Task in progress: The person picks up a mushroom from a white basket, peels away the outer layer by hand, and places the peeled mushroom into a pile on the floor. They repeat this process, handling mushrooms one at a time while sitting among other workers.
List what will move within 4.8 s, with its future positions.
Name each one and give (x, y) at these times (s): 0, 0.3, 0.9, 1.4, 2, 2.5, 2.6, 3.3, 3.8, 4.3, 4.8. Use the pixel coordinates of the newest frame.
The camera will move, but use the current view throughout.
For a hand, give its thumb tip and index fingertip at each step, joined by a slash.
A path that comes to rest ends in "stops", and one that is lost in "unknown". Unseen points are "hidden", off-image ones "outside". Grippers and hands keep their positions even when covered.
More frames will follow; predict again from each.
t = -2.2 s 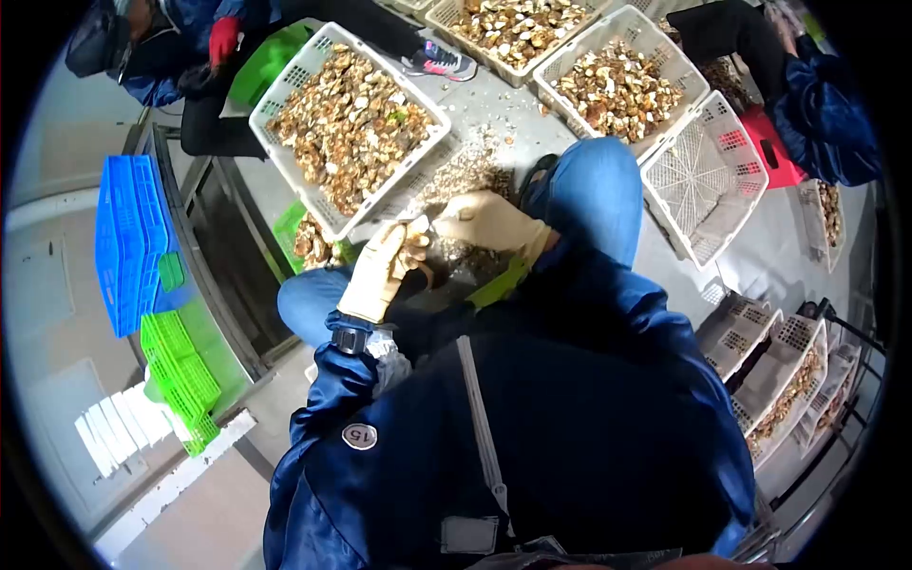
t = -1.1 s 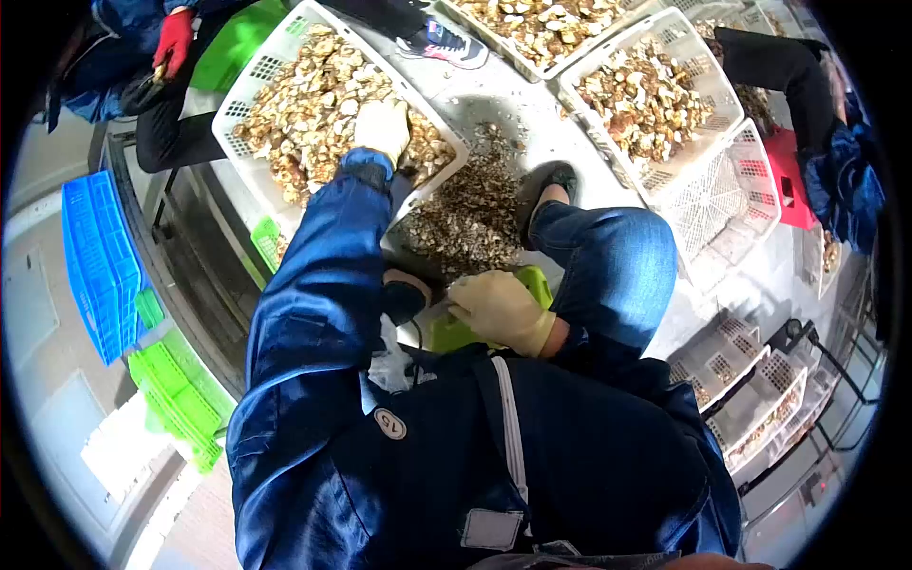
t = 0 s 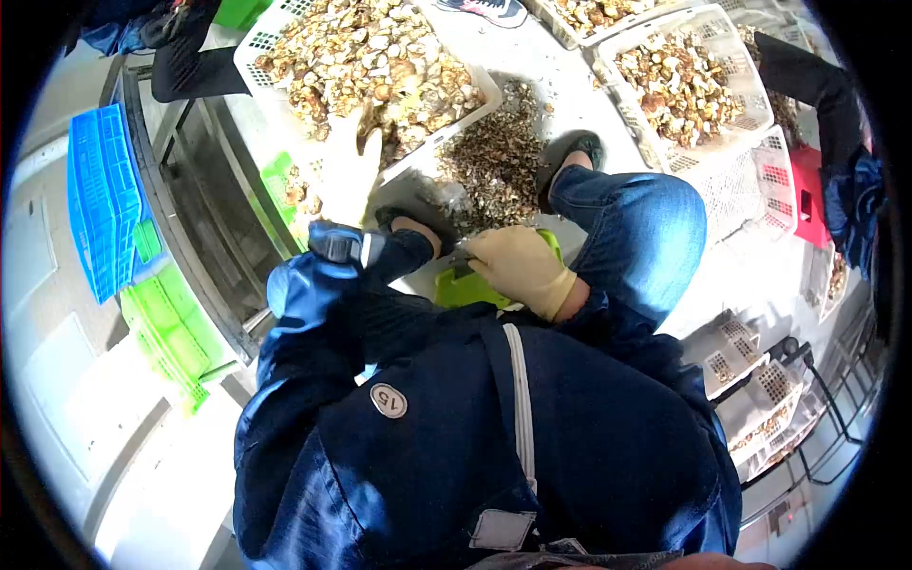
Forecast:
small paring knife: (462, 266) (456, 264) (482, 275) (468, 277) hidden hidden hidden (461, 268) (442, 238) (442, 294) (444, 312)
crumpled white tissue: (447, 194) (447, 194) (454, 191) (446, 201) (210, 341) (214, 350) stops
knobby brown and white mushroom cluster: hidden hidden hidden hidden hidden hidden hidden hidden (414, 237) (420, 306) (422, 311)
left hand: (376, 138)/(366, 114) (393, 156)/(391, 148) (449, 213)/(452, 196) (404, 239)/(414, 208) (220, 373)/(211, 362) (326, 264)/(318, 243) (357, 204)/(350, 182) (422, 58)/(418, 45) (394, 227)/(411, 202) (433, 313)/(422, 286) (417, 312)/(417, 291)
right hand: (474, 263)/(479, 258) (472, 274)/(478, 263) (492, 280)/(495, 276) (474, 276)/(479, 274) (481, 276)/(484, 260) (482, 277)/(492, 260) (484, 276)/(492, 262) (476, 269)/(481, 264) (450, 252)/(460, 231) (450, 304)/(451, 277) (456, 331)/(457, 300)

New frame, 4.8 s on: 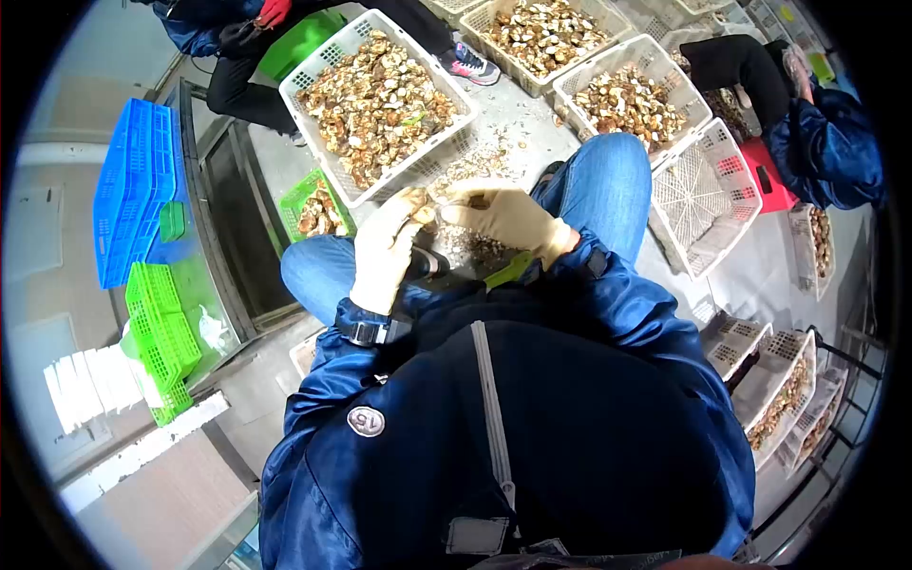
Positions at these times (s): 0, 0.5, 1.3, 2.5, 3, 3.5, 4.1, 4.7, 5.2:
small paring knife: (437, 204) (445, 198) (448, 211) (455, 193) (462, 190) hidden hidden hidden (456, 208)
knobby brown and white mushroom cluster: (420, 211) (427, 205) (440, 208) (442, 219) (444, 214) (451, 229) (452, 226) (458, 233) (430, 232)
left hand: (416, 223)/(417, 199) (428, 219)/(425, 196) (424, 220)/(440, 200) (442, 220)/(428, 195) (447, 215)/(434, 190) (428, 218)/(447, 200) (430, 217)/(451, 203) (435, 217)/(450, 211) (411, 209)/(443, 215)
right hand: (447, 210)/(447, 204) (457, 207)/(458, 204) (464, 204)/(462, 217) (467, 207)/(458, 193) (466, 206)/(463, 196) (467, 216)/(467, 207) (473, 210)/(484, 209) (476, 211)/(477, 208) (468, 217)/(468, 210)

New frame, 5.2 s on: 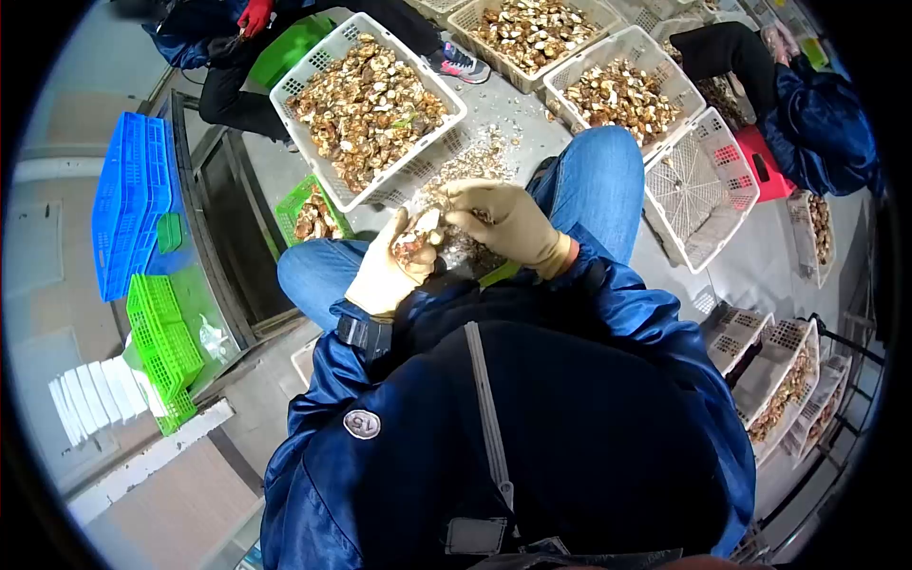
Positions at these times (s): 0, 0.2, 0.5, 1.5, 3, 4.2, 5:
small paring knife: (443, 209) (438, 213) (458, 197) (464, 180) hidden (438, 196) (430, 202)
knobby brown and white mushroom cluster: (419, 235) (418, 239) (401, 216) (427, 145) hidden hidden hidden
brown mushroom with pale stem: hidden hidden hidden hidden hidden (431, 216) (403, 221)
left hand: (400, 212)/(431, 217) (408, 220)/(430, 220) (376, 201)/(401, 191) (444, 157)/(415, 116) (345, 117)/(346, 98) (413, 213)/(428, 203) (413, 227)/(421, 211)
right hand: (455, 219)/(455, 212) (450, 225)/(454, 223) (462, 204)/(463, 194) (465, 184)/(474, 183) (460, 238)/(468, 235) (443, 203)/(445, 191) (433, 211)/(443, 208)

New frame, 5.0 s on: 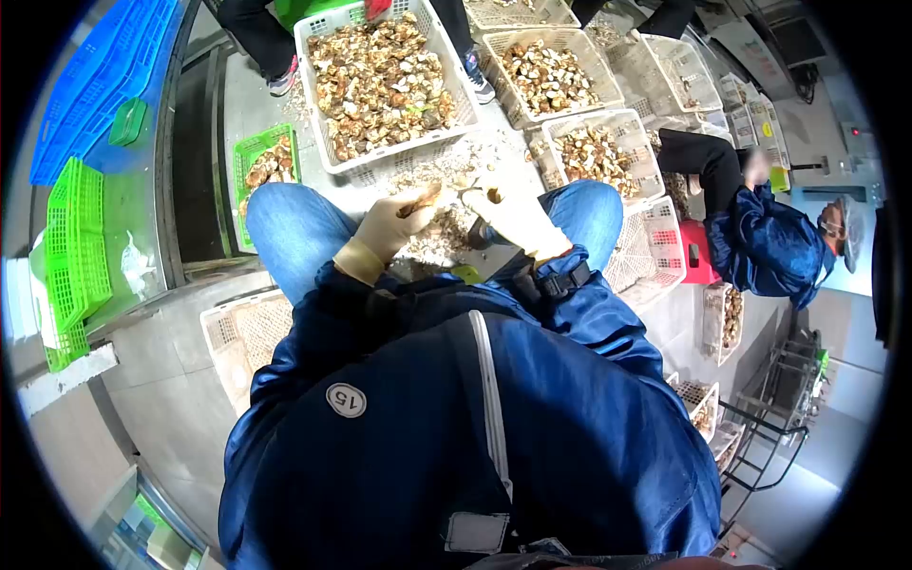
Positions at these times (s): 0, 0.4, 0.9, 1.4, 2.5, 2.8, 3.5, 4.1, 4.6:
brown mushroom with pale stem: (420, 201) (433, 204) (433, 219) (429, 200) (438, 202) (435, 201) (439, 199) (443, 203) (434, 198)
left hand: (434, 209)/(438, 198) (426, 203)/(438, 193) (431, 216)/(430, 210) (430, 206)/(436, 192) (440, 212)/(443, 177) (436, 212)/(436, 197) (435, 213)/(427, 210) (439, 218)/(444, 214) (441, 204)/(435, 191)

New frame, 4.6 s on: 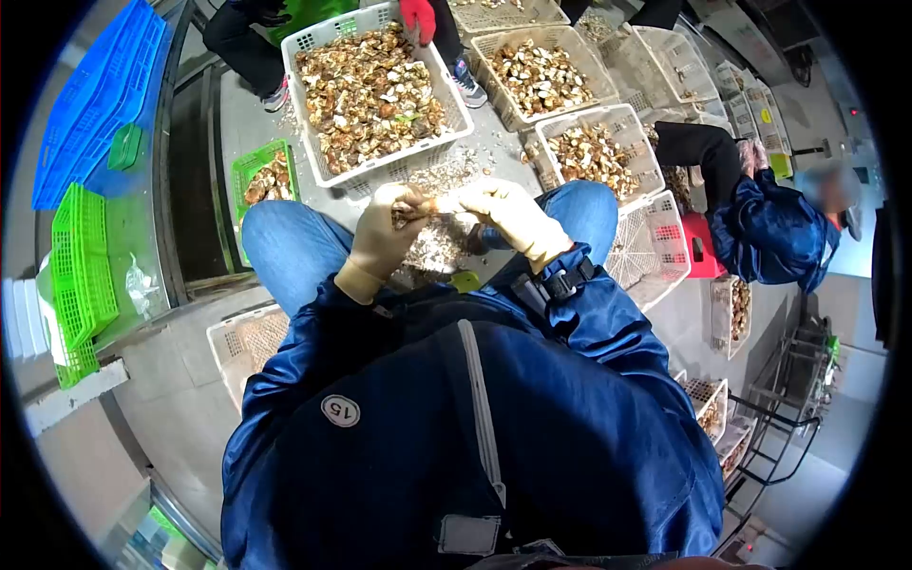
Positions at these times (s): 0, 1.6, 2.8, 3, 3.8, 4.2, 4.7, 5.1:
small paring knife: (450, 208) hidden (437, 208) (447, 170) (467, 188) (460, 194) stops
brown mushroom with pale stem: (419, 209) (493, 121) hidden hidden hidden hidden hidden hidden
brown mushroom with long white stem: hidden hidden (386, 110) (399, 134) (438, 206) (424, 207) (425, 205) (438, 202)
left hand: (426, 215)/(420, 202) (495, 132)/(499, 121) (383, 117)/(376, 103) (389, 131)/(400, 127) (425, 217)/(427, 197) (427, 220)/(425, 193) (425, 219)/(426, 195) (425, 215)/(439, 200)
right hand: (460, 202)/(446, 202) (465, 216)/(468, 211) (445, 209)/(447, 208) (455, 177)/(456, 172) (472, 199)/(467, 190) stops

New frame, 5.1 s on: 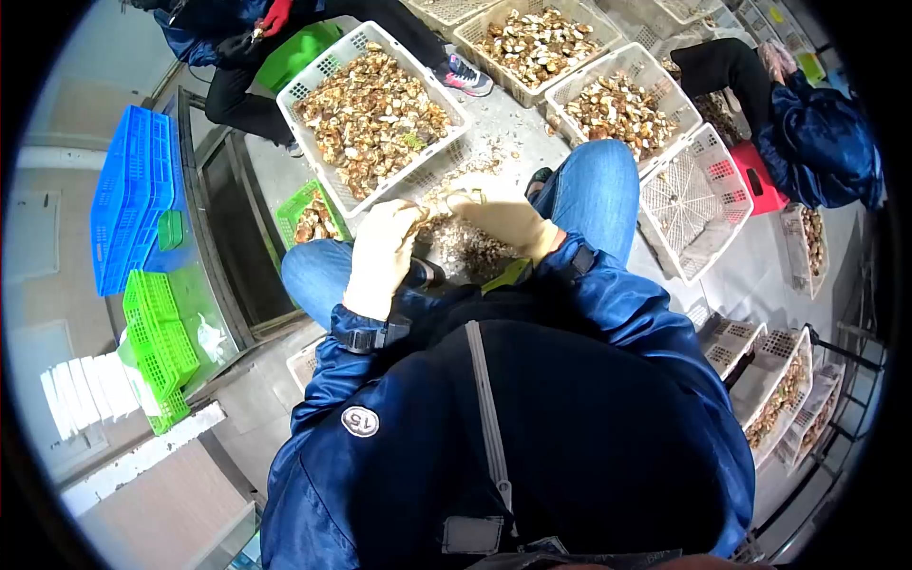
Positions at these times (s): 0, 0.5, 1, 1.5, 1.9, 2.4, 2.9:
left hand: (416, 228)/(422, 212) (420, 231)/(432, 216) (419, 248)/(431, 233) (417, 250)/(430, 240) (411, 243)/(421, 230) (418, 224)/(412, 206) (396, 207)/(416, 210)
right hand: (451, 208)/(448, 196) (451, 210)/(447, 200) (453, 219)/(451, 210) (453, 205)/(456, 219) (452, 202)/(446, 216) (452, 198)/(450, 208) (459, 204)/(449, 198)

